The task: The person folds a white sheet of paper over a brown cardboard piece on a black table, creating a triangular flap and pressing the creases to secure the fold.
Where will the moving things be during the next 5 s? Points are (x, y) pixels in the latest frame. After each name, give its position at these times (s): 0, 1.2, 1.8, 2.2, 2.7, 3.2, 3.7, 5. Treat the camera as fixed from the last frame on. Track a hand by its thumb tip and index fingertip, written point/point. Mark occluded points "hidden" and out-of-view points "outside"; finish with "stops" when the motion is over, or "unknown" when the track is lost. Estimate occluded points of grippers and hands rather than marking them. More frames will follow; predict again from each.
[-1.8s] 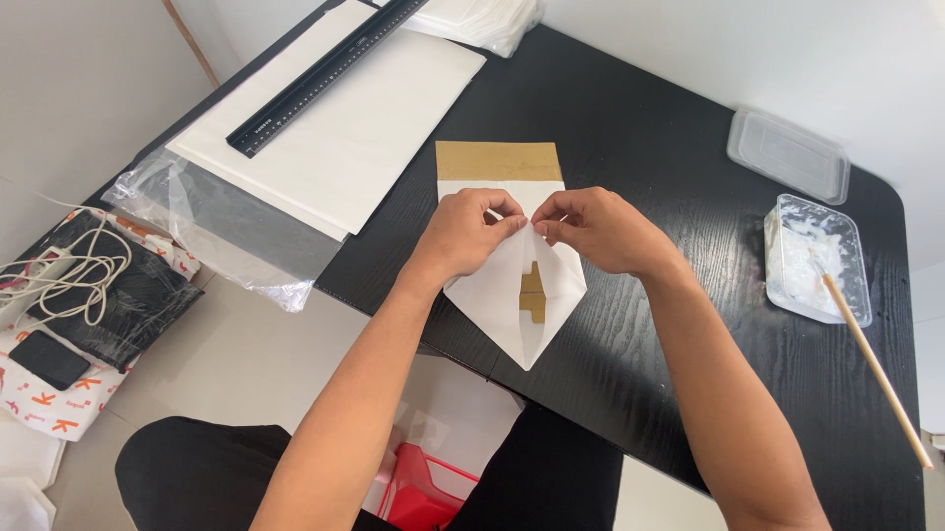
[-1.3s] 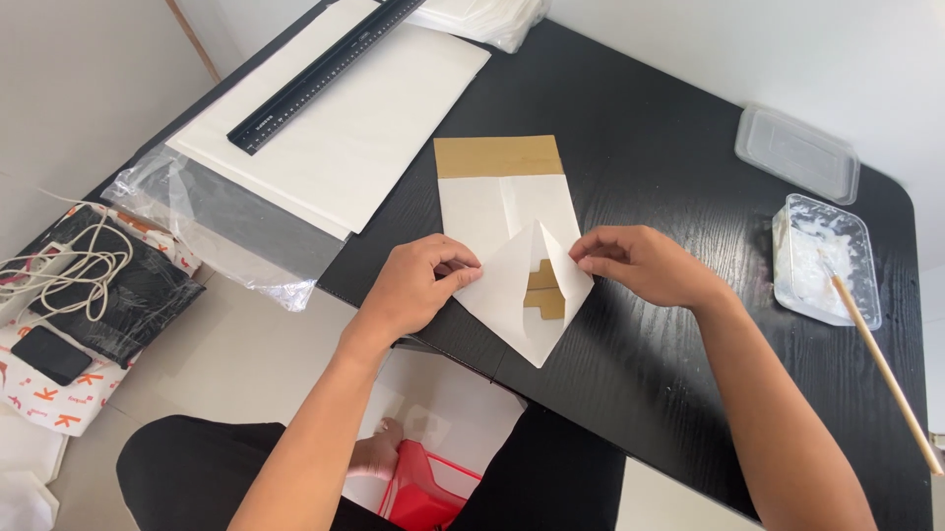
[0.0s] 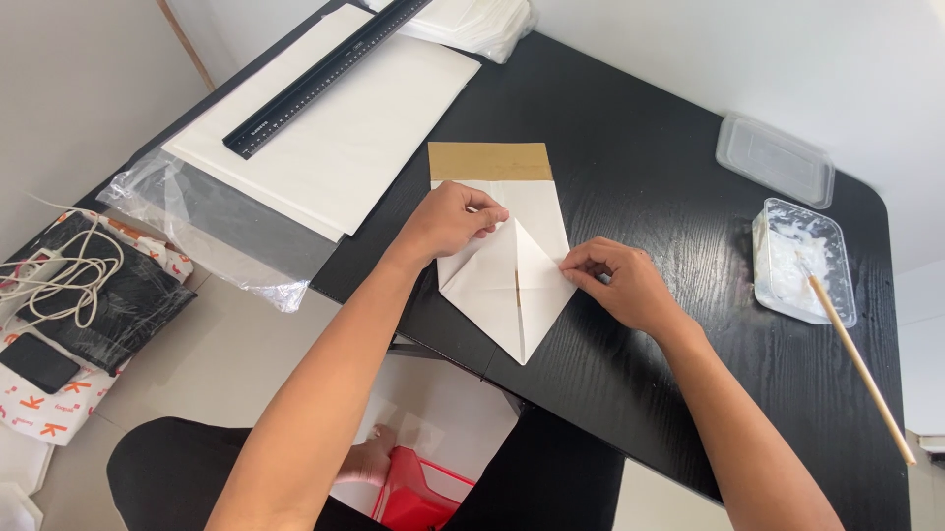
left hand: (501, 213)/(506, 214) (448, 291)/(452, 282) (513, 409)/(505, 347) (488, 367)/(460, 293) (519, 412)/(503, 343) (523, 421)/(531, 366) (458, 275)/(456, 262) (458, 271)/(452, 269)

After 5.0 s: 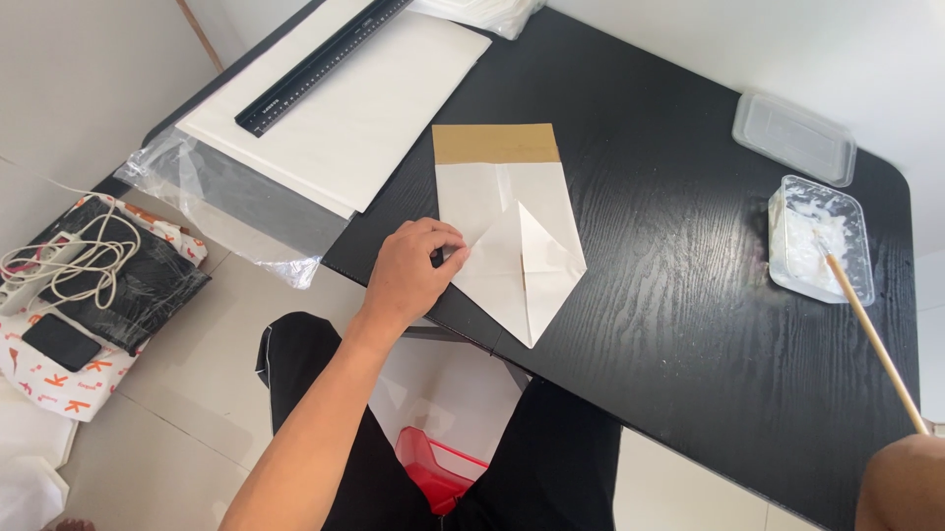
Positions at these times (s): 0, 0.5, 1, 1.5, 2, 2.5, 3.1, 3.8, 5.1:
left hand: (466, 251)/(460, 248) (469, 249)/(464, 247) (473, 243)/(471, 243) (482, 245)/(481, 241) (485, 244)/(488, 238) (537, 238)/(538, 229) (521, 222)/(525, 218) (472, 241)/(478, 233) (491, 224)/(493, 216)

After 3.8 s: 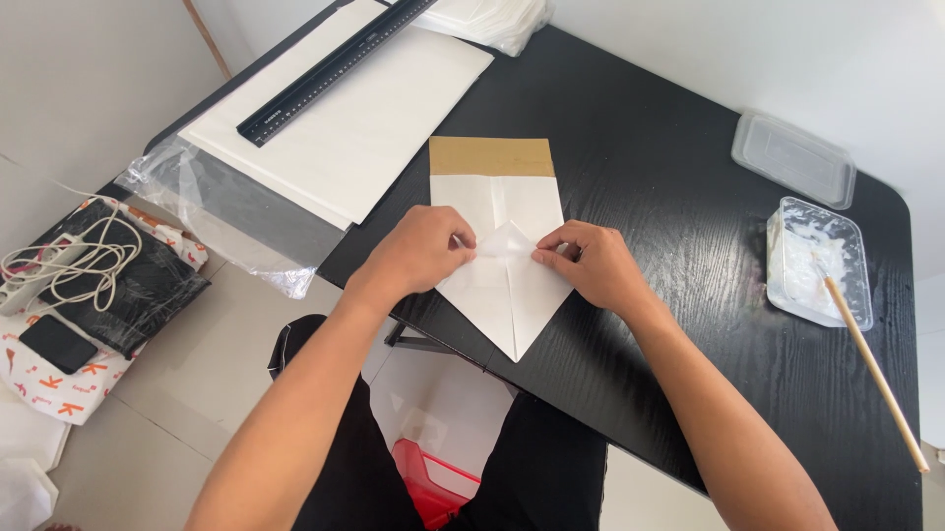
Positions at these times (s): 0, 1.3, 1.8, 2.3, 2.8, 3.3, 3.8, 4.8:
left hand: (468, 252)/(475, 243) (488, 236)/(490, 228) (478, 244)/(483, 233) (475, 244)/(486, 239) (474, 251)/(485, 246) (506, 267)/(510, 262) (491, 268)/(498, 260) (470, 265)/(477, 267)

